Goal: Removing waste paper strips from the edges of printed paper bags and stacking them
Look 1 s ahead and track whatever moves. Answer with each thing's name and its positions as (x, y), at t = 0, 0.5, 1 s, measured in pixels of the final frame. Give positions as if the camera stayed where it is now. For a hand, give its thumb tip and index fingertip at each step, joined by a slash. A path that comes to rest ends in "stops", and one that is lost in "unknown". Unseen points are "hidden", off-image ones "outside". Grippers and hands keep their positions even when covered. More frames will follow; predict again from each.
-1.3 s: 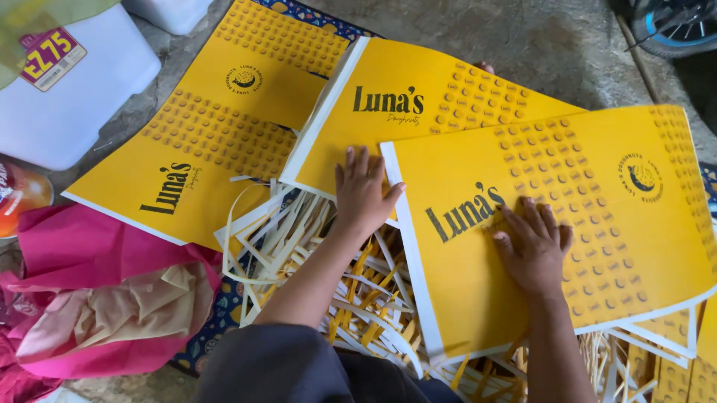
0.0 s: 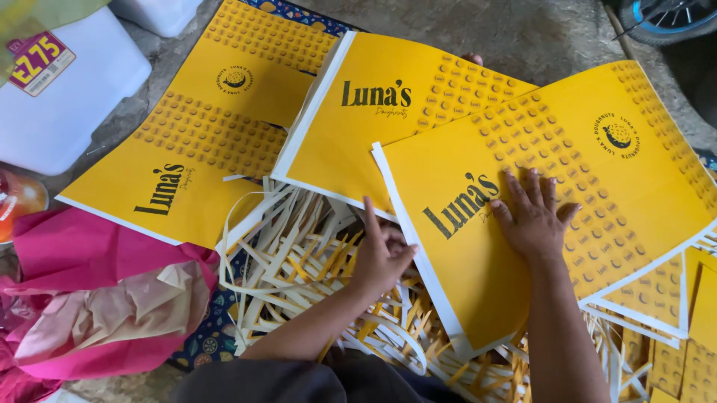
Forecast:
white waste paper edge strip: (411, 237) (395, 233) (397, 208)
left hand: (411, 246)/(363, 197) (404, 253)/(391, 210) (413, 262)/(415, 226)
right hand: (493, 198)/(509, 173) (496, 193)/(511, 171) (506, 176)/(527, 163)

